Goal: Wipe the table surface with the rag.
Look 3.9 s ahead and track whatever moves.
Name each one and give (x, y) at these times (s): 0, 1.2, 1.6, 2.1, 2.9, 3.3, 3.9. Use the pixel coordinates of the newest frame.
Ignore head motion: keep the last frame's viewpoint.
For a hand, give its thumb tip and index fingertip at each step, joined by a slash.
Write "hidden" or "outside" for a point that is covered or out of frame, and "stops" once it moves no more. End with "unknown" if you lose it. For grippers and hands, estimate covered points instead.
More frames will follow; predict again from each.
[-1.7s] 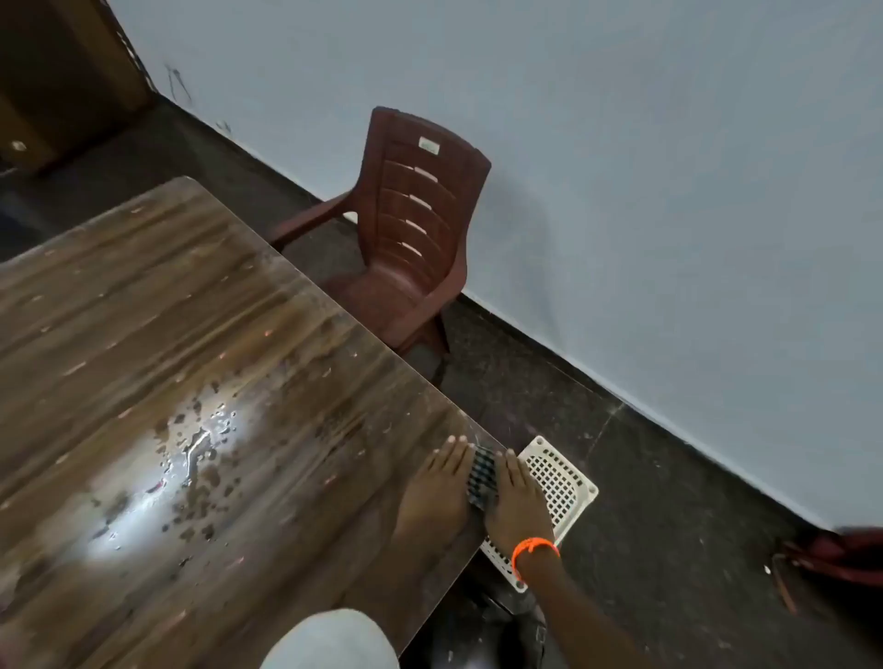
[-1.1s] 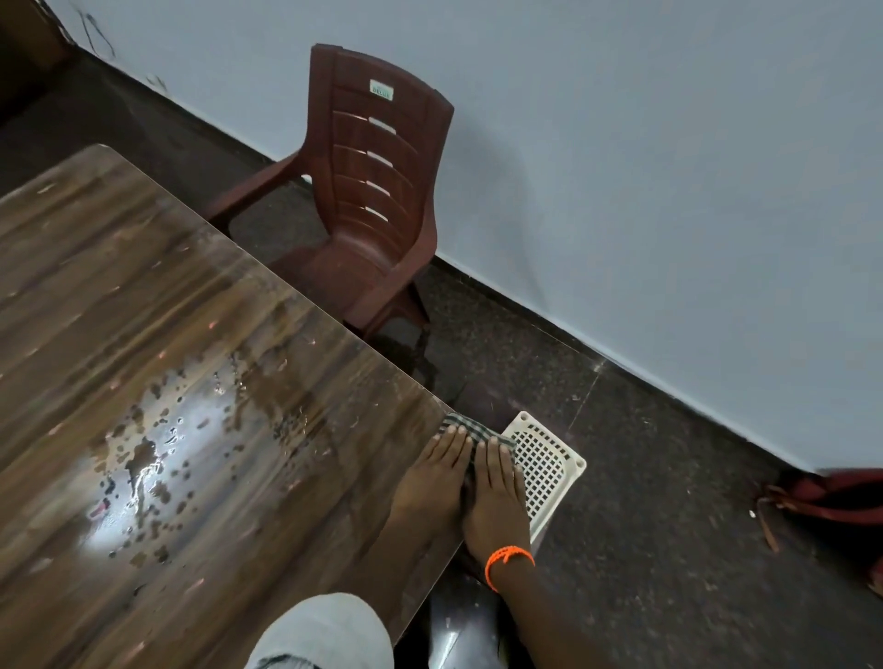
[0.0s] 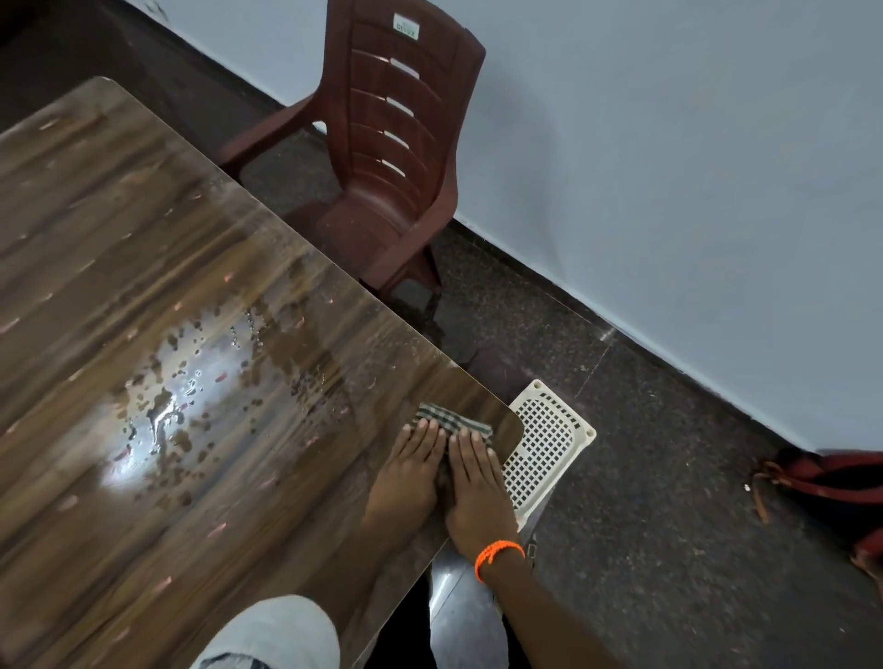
green and white checkered rag: (451, 428) (451, 442) (415, 496) (382, 460) (364, 503) (389, 549) (338, 598)
left hand: (434, 476)/(437, 444) (430, 490)/(433, 454) (411, 571)/(409, 525) (364, 521)/(371, 475) (356, 565)/(352, 517) (372, 640)/(379, 578) outside/(328, 621)
right hand: (452, 490)/(457, 442) (470, 487)/(459, 458) (435, 550)/(423, 523) (406, 498)/(391, 479) (389, 537)/(373, 516) (414, 589)/(402, 561) (362, 644)/(347, 612)

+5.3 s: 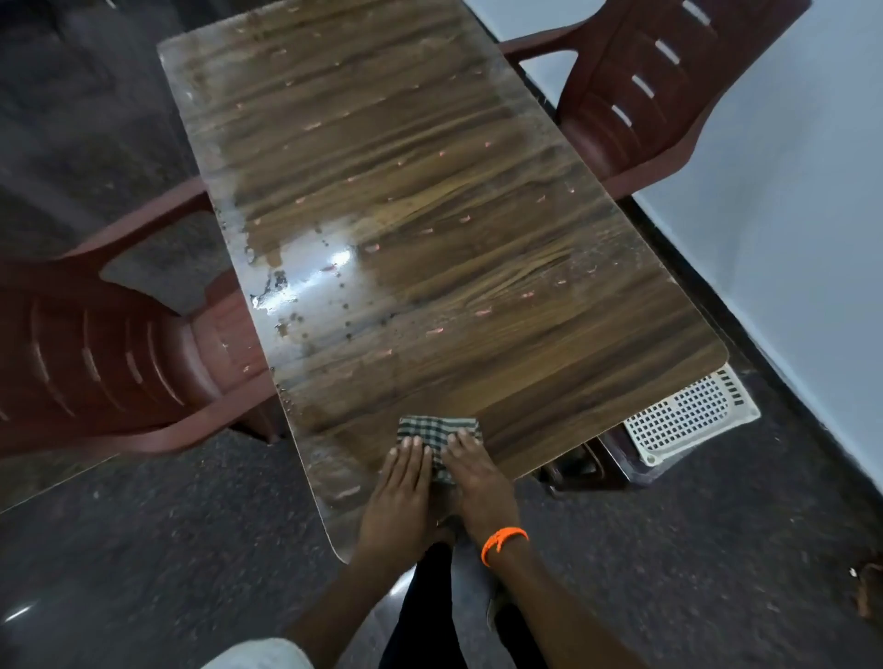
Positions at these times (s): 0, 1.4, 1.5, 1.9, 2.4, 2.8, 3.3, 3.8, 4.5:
green and white checkered rag: (439, 441) (365, 467) (347, 489) (381, 523) (331, 449) (368, 469) (324, 428) (408, 400) (343, 440)
left hand: (438, 514)/(422, 463) (369, 519)/(358, 478) (355, 545)/(340, 502) (405, 581)/(376, 536) (339, 489)/(322, 458) (390, 526)/(366, 482) (332, 479)/(320, 441) (409, 452)/(398, 412) (356, 492)/(343, 453)
right hand: (461, 473)/(445, 453) (393, 483)/(377, 476) (371, 510)/(358, 505) (419, 545)/(391, 534) (372, 467)/(339, 456) (402, 489)/(378, 478) (361, 443)/(338, 434) (442, 424)/(419, 405) (370, 458)/(352, 450)

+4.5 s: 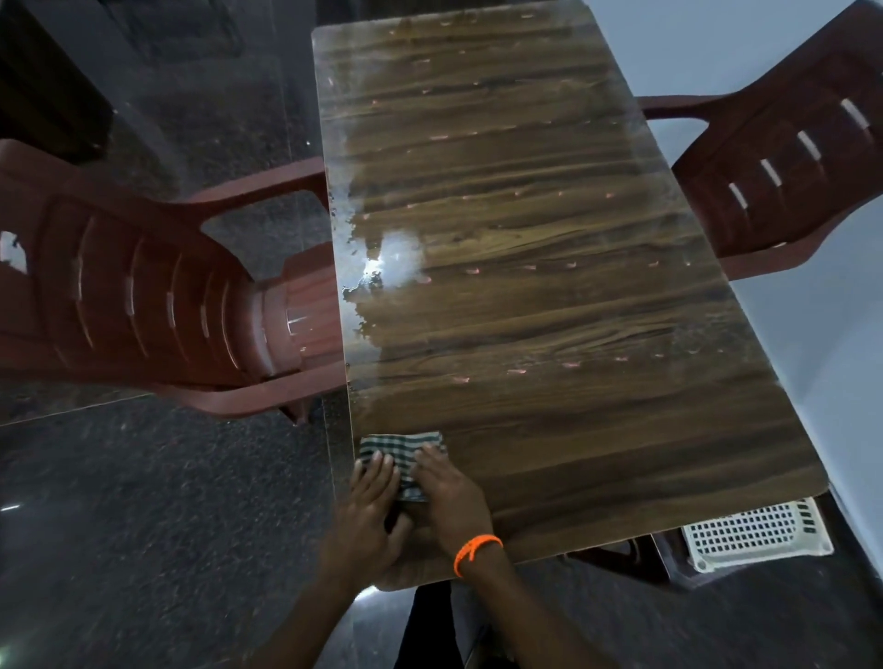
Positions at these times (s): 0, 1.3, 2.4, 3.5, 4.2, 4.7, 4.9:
green and white checkered rag: (403, 459) (558, 385) (606, 420) (732, 366) (781, 380) (718, 332) (732, 366)
left hand: (404, 517)/(397, 471) (541, 431)/(545, 398) (607, 486)/(599, 438) (740, 399)/(719, 365) (778, 406)/(763, 377) (726, 359)/(706, 331) (731, 397)/(717, 372)
right hand: (427, 487)/(410, 472) (577, 416)/(566, 393) (637, 451)/(619, 425) (749, 396)/(741, 375) (786, 413)/(786, 390) (721, 365)/(719, 343) (743, 396)/(734, 380)

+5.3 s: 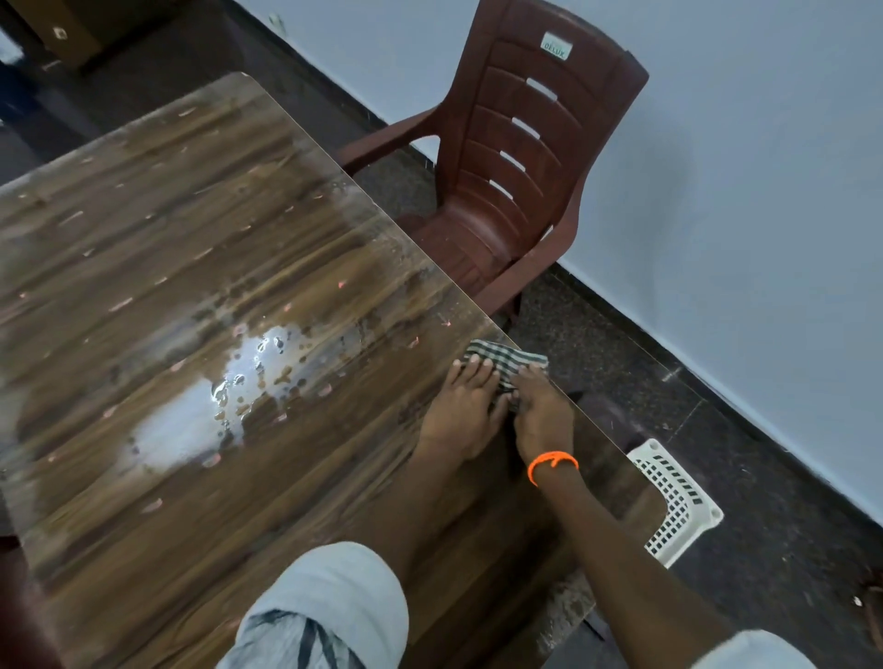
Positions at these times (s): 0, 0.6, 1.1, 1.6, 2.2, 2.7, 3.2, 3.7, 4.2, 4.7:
green and white checkered rag: (505, 367) (494, 445) (394, 483) (399, 453) (376, 521) (238, 601) (247, 557) outside outside outside
left hand: (506, 394)/(492, 372) (498, 487)/(480, 455) (402, 532)/(388, 499) (406, 498)/(389, 461) (391, 580)/(367, 533) (249, 666)/(231, 615) (251, 625)/(238, 575) outside outside outside
right hand: (521, 402)/(511, 382) (521, 475)/(506, 448) (420, 517)/(403, 496) (428, 481)/(411, 459) (424, 542)/(390, 518) (284, 627)/(253, 607) (297, 571)/(270, 550) outside outside outside/(196, 664)

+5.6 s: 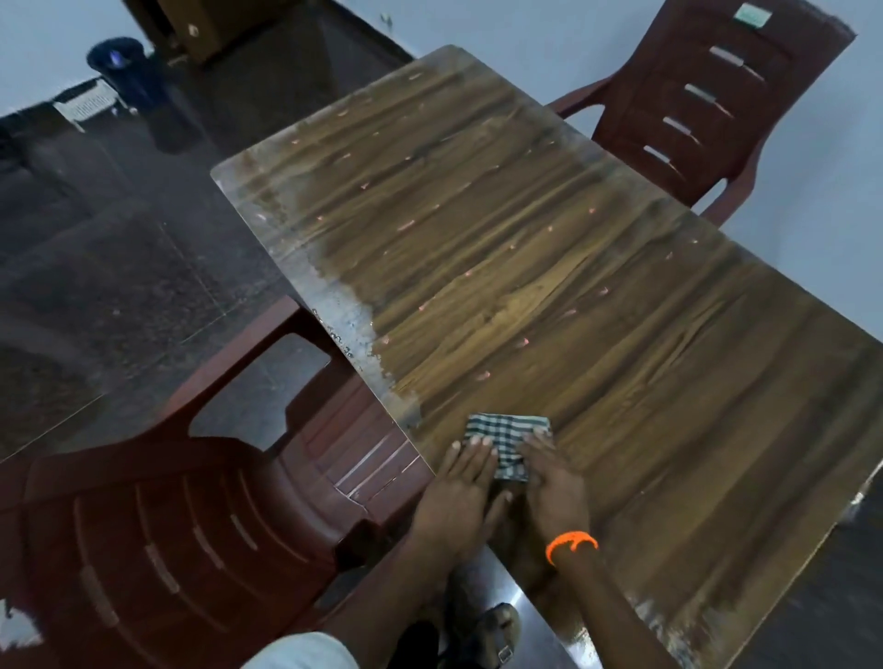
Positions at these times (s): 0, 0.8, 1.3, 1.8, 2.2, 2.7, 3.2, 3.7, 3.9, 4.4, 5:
green and white checkered rag: (506, 441) (514, 416) (460, 447) (524, 388) (555, 429) (530, 379) (578, 349) (590, 377) (613, 337) (600, 363) (604, 327)
left hand: (505, 493)/(490, 454) (510, 462)/(500, 428) (459, 507)/(451, 464) (511, 427)/(509, 397) (543, 483)/(543, 443) (523, 423)/(516, 390) (562, 377)/(561, 353) (576, 414)/(579, 386) (597, 365)/(597, 344) (589, 396)/(585, 369) (600, 358)/(587, 334)
right hand: (535, 470)/(517, 448) (538, 446)/(524, 423) (486, 479)/(468, 457) (542, 418)/(531, 396) (577, 466)/(566, 432) (550, 414)/(537, 387) (592, 384)/(585, 357) (608, 417)/(601, 383) (626, 370)/(621, 347) (619, 406)/(611, 370) (622, 367)/(614, 334)

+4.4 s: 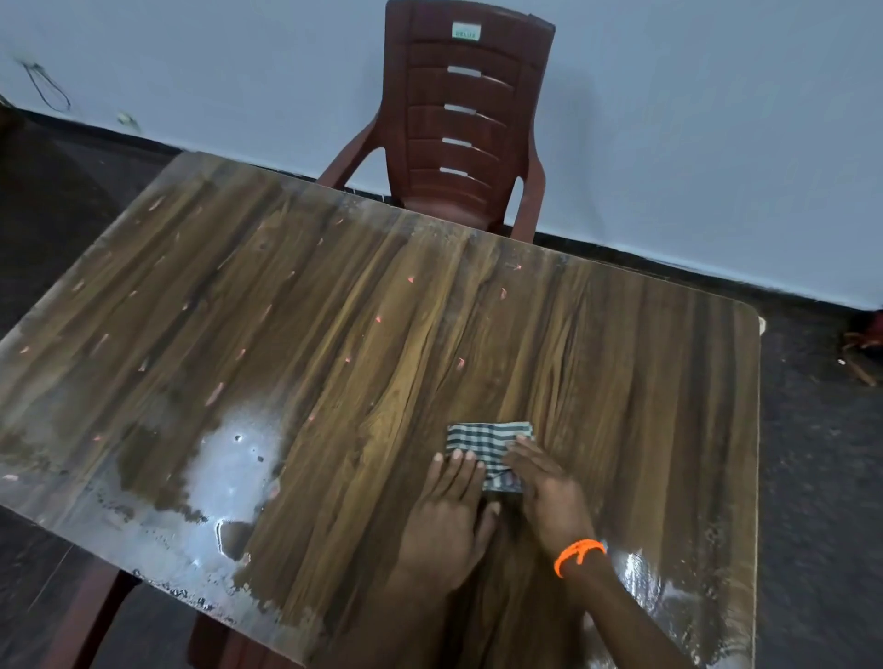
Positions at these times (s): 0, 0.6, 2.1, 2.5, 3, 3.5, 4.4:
green and white checkered rag: (490, 452) (476, 409) (518, 362) (548, 304) (568, 314) (550, 253) (513, 242)
left hand: (494, 504)/(479, 466) (486, 454)/(463, 424) (526, 415)/(508, 368) (548, 345)/(534, 309) (572, 360)/(558, 317) (552, 276)/(541, 251) (514, 267)/(502, 240)
right hand: (529, 487)/(503, 456) (513, 440)/(488, 411) (550, 389)/(533, 366) (574, 324)/(560, 310) (597, 345)/(580, 320) (574, 271)/(560, 259) (532, 260)/(522, 247)

